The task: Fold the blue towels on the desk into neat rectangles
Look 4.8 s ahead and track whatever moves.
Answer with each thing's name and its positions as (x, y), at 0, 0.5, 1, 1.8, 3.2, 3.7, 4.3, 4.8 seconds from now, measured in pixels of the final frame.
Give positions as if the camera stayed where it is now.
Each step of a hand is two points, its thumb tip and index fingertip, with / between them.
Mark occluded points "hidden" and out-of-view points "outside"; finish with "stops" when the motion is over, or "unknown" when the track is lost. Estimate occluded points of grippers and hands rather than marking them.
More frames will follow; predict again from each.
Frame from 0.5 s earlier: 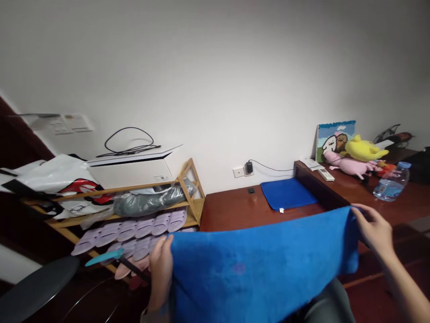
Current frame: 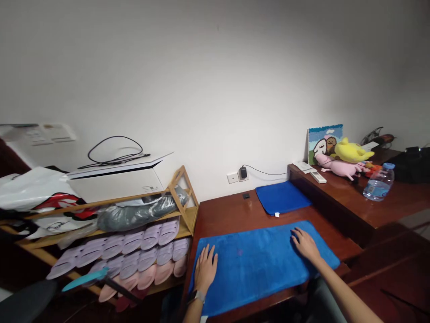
light blue towel: (261, 264) (259, 257) (260, 258) (258, 259) (259, 258) stops
left hand: (216, 251)/(215, 245) (216, 251)/(212, 243) (212, 251)/(209, 242) (214, 248)/(209, 238) (208, 245)/(203, 236) (238, 246)/(236, 235) (198, 295)/(195, 278) (199, 300)/(197, 280)
right hand: (292, 235)/(290, 229) (286, 231)/(285, 222) (287, 231)/(286, 223) (279, 226)/(280, 218) (296, 223)/(298, 216) (280, 235)/(278, 225) (267, 253)/(266, 240) (305, 250)/(307, 238)

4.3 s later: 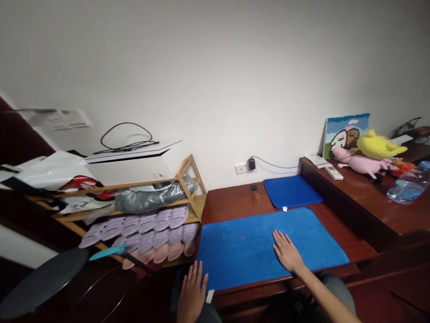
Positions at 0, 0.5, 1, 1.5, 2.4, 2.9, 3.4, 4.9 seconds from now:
left hand: (205, 277)/(203, 261) (205, 281)/(204, 263) (213, 271)/(211, 255) (228, 231)/(227, 222) (221, 232)/(217, 222) (221, 232)/(217, 222) (222, 228)/(220, 220) (277, 219)/(274, 211)
right hand: (273, 246)/(272, 233) (313, 247)/(315, 235) (313, 245)/(314, 235) (255, 226)/(256, 217) (304, 214)/(307, 207) stops

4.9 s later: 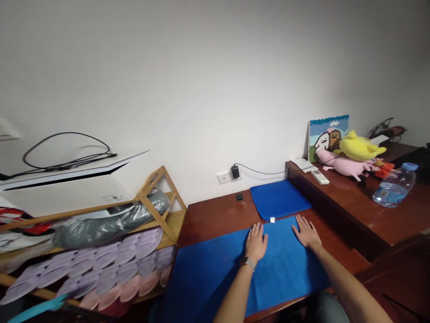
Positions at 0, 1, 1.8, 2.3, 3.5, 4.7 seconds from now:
left hand: (265, 235)/(261, 225) (203, 263)/(198, 250) (216, 258)/(214, 245) (296, 271)/(288, 250) (179, 303)/(178, 290) (197, 257)/(195, 245)
right hand: (293, 225)/(296, 216) (293, 226)/(296, 217) (300, 252)/(301, 237) (300, 250)/(300, 236) (302, 253)/(301, 238) (291, 222)/(292, 214)

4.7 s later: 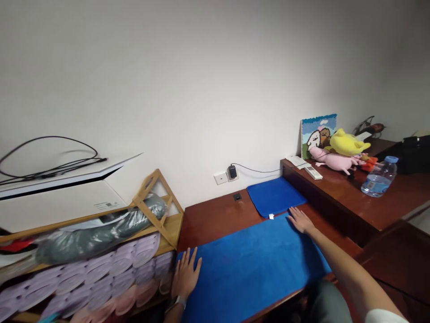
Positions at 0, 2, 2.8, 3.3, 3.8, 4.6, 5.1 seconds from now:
light blue towel: (250, 267) (250, 263) (215, 300) (213, 302) (211, 305) (216, 305) (245, 314)
left hand: (199, 260)/(195, 249) (345, 266)/(345, 262) outside unknown
right hand: (289, 217)/(290, 210) (291, 210)/(290, 209) (188, 245)/(183, 247) unknown

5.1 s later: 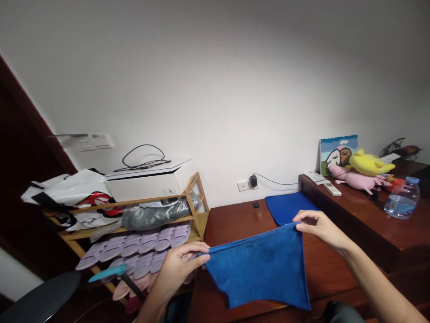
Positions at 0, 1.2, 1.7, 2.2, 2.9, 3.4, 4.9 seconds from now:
light blue towel: (263, 266) (255, 263) (258, 269) (255, 277) (255, 277) (257, 272) (258, 277)
right hand: (295, 226)/(293, 224) (266, 279)/(265, 264) (277, 265)/(276, 250) (269, 263)/(268, 248) (268, 265)/(271, 252) (270, 246)/(272, 237) (271, 242)/(274, 233)

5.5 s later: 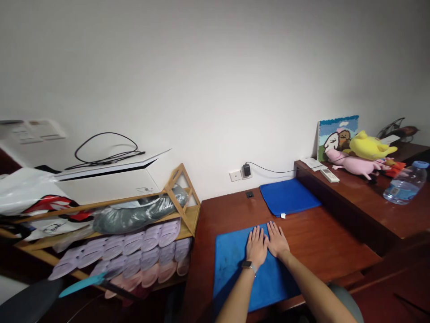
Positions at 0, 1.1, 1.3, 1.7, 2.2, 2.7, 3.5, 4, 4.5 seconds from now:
left hand: (264, 239)/(262, 228) (229, 243)/(223, 233) (242, 248)/(239, 236) (249, 262)/(247, 247) (230, 265)/(227, 249) (262, 277)/(256, 257) (239, 282)/(234, 264) (242, 275)/(235, 258) (228, 277)/(222, 262)
right hand: (265, 235)/(268, 224) (264, 233)/(267, 222) (264, 244)/(265, 231) (264, 255)/(264, 241) (265, 257)/(266, 242) (267, 263)/(268, 247) (267, 274)/(268, 255) (268, 274)/(268, 255) (267, 268)/(268, 253)

